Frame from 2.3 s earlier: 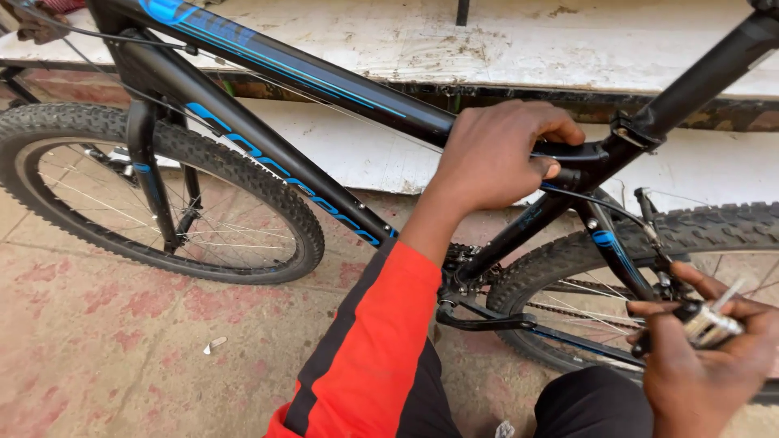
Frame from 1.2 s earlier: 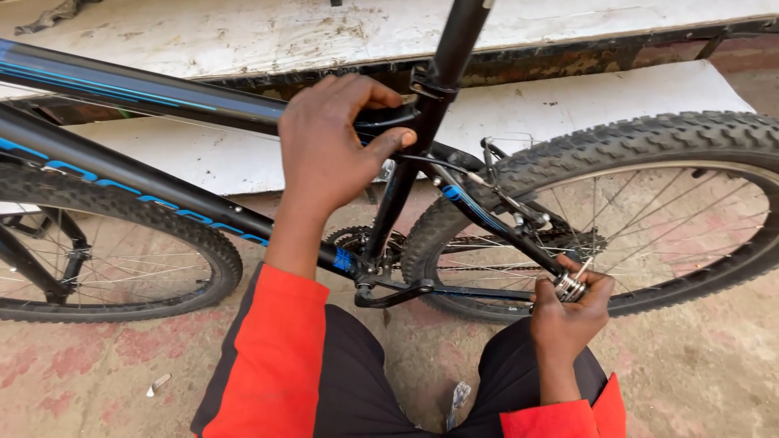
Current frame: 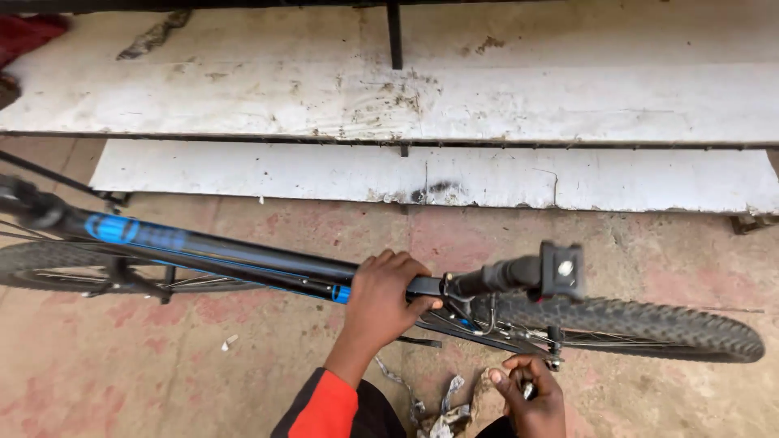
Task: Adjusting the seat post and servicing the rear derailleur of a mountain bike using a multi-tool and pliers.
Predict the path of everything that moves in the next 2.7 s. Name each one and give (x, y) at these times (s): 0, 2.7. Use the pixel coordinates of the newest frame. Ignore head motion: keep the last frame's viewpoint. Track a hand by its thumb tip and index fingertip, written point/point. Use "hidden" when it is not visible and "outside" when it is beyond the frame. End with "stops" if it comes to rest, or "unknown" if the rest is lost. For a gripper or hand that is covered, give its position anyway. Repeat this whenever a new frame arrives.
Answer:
black and blue mountain bike: (329, 286) outside
right hand: (498, 376)/(507, 372) outside

